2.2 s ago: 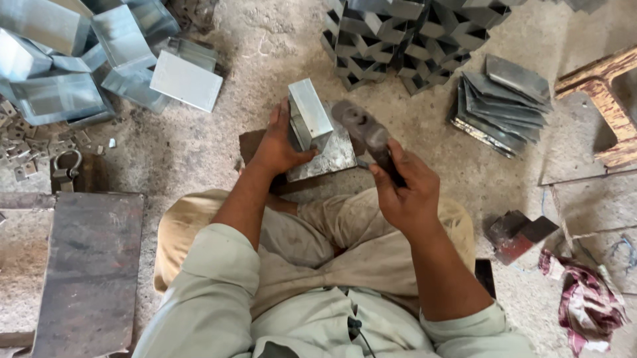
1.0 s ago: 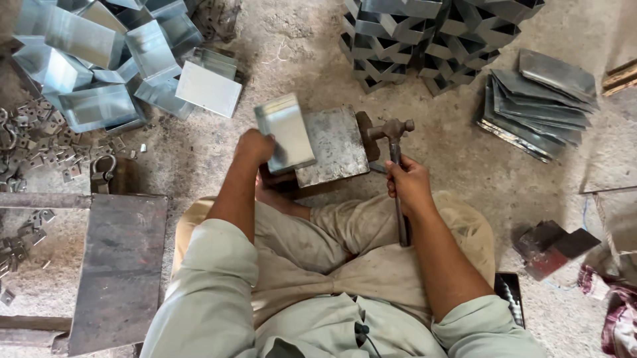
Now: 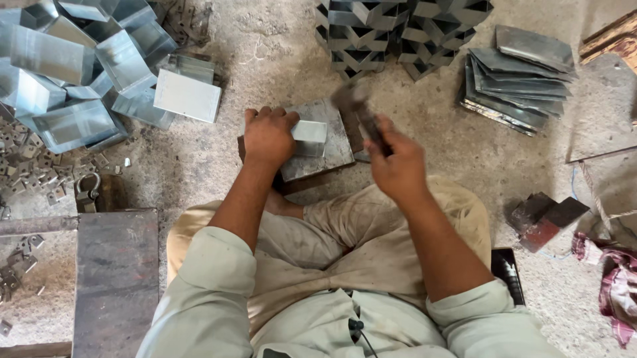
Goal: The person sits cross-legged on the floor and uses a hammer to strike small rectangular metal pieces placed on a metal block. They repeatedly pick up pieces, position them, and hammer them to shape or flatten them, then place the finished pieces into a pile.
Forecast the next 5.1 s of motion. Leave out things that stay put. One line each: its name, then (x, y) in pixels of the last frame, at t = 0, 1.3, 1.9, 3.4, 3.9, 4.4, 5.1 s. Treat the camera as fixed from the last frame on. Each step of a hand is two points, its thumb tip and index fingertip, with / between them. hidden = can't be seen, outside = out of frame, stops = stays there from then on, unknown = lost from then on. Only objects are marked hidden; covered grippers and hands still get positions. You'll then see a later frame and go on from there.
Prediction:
ball-peen hammer: (366, 119) (299, 107) (304, 87) (355, 138) (342, 147) (339, 152) (350, 122)
folded sheet-metal box: (301, 137) (322, 127) (325, 121) (296, 135) (295, 131) (295, 137) (280, 153)
left hand: (286, 130)/(294, 123) (303, 129)/(296, 120) (302, 129)/(297, 124) (292, 171)/(284, 112) (293, 168)/(285, 111) (292, 170)/(283, 111) (282, 143)/(282, 154)
right hand: (367, 141)/(376, 116) (319, 133)/(304, 98) (323, 125)/(319, 84) (360, 155)/(360, 134) (352, 164)/(348, 143) (352, 166)/(348, 146) (351, 144)/(355, 138)

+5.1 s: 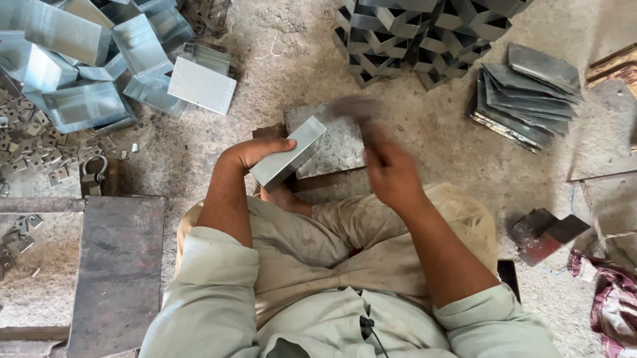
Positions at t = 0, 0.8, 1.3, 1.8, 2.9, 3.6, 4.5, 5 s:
ball-peen hammer: (366, 127) (335, 137) (423, 108) (362, 140) (365, 165) (368, 170) stops
folded sheet-metal box: (289, 154) (289, 158) (314, 123) (309, 113) (311, 135) (197, 47) (123, 10) (123, 10)
folded sheet-metal box: hidden hidden hidden hidden hidden outside outside (352, 26)
left hand: (293, 144)/(290, 155) (290, 147)/(291, 157) (309, 164)/(275, 98) (314, 151)/(279, 100) (298, 169)/(289, 115) (172, 76)/(164, 28) (282, 113)/(273, 105) (276, 102)/(273, 100)
right hand: (366, 150)/(369, 144) (344, 158)/(343, 130) (417, 134)/(427, 125) (370, 161)/(370, 144) (363, 171)/(363, 155) (365, 176)/(378, 153) outside unknown

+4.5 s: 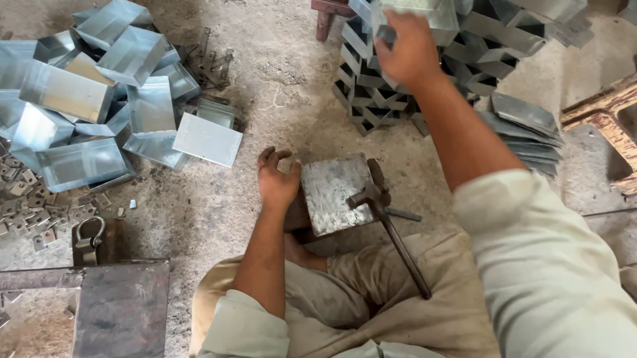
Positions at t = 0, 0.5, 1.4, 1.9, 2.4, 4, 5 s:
ball-peen hammer: (384, 219) (384, 219) (419, 179) (530, 198) outside (433, 168) (418, 189)
folded sheet-metal box: (416, 20) (387, 92) (341, 208) (340, 208) (358, 192) (337, 194) (349, 197)
left hand: (298, 162)/(288, 154) (295, 154)/(289, 150) (315, 189)/(322, 177) (316, 194)/(320, 176) (331, 183)/(324, 171) (308, 179)/(304, 161) (313, 181)/(314, 163)

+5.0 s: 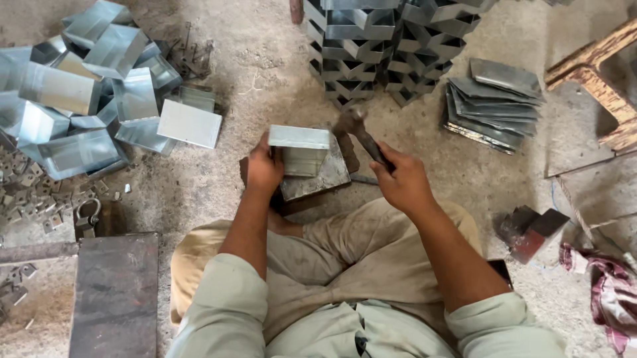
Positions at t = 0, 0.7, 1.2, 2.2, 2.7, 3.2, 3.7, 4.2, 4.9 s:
ball-peen hammer: (366, 141) (346, 138) (349, 134) (280, 135) (300, 133) (309, 139) (340, 139) (465, 111) (338, 149)
left hand: (278, 148)/(277, 130) (282, 147)/(290, 142) (281, 147)/(290, 141) (288, 154)/(278, 140) (286, 152)/(281, 145) (285, 149)/(279, 144) (283, 148)/(279, 146) (285, 158)/(294, 143) (282, 152)/(292, 142)
right hand: (373, 163)/(377, 141) (356, 161)/(354, 138) (354, 157)/(357, 137) (297, 157)/(291, 132) (313, 161)/(313, 141) (314, 162)/(313, 140) (347, 160)/(352, 143) (443, 141)/(441, 139) (347, 161)/(350, 142)

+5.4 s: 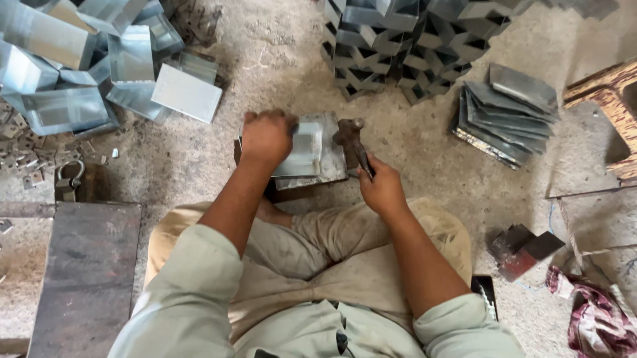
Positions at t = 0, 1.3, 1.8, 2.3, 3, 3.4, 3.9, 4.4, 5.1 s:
ball-peen hammer: (357, 149) (416, 119) (412, 136) (413, 156) (354, 155) (333, 162) (343, 165) (344, 158) (338, 148)
folded sheet-metal box: (297, 149) (296, 136) (304, 126) (302, 125) (307, 122) (303, 125) (303, 125) (303, 124) (275, 164)
left hand: (291, 131)/(293, 122) (299, 167)/(284, 109) (313, 163)/(271, 100) (318, 164)/(273, 103) (319, 165)/(279, 104) (317, 167)/(277, 105) (316, 167)/(276, 105) (315, 171)/(278, 104) (282, 151)/(262, 130)
right hand: (359, 170)/(360, 156) (388, 147)/(409, 119) (395, 162)/(413, 137) (381, 167)/(381, 165) (347, 177)/(354, 152) (336, 180)/(346, 155) (337, 183)/(345, 160) (339, 178)/(346, 167) (339, 168)/(342, 144)

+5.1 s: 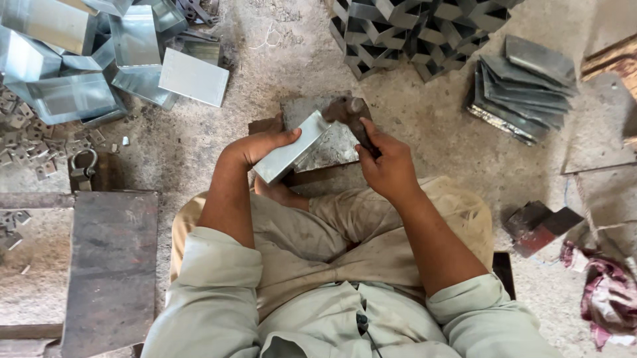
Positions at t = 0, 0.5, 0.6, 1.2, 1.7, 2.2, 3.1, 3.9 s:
ball-peen hammer: (357, 127) (368, 129) (398, 120) (373, 138) (386, 133) (381, 153) (388, 156) (374, 131)
folded sheet-metal box: (292, 148) (301, 152) (311, 122) (316, 102) (321, 101) (313, 119) (301, 140) (304, 136)
left hand: (299, 134)/(276, 115) (306, 152)/(280, 104) (321, 154)/(279, 86) (336, 142)/(290, 82) (334, 143)/(293, 83) (328, 116)/(288, 95) (286, 118)/(279, 113) (311, 122)/(314, 121)
right hand: (359, 148)/(362, 122) (364, 149)/(376, 121) (390, 142)/(401, 125) (380, 155)/(390, 138) (380, 154)/(391, 128) (373, 155)/(373, 156) (377, 156)/(380, 145) (376, 149)/(387, 117)

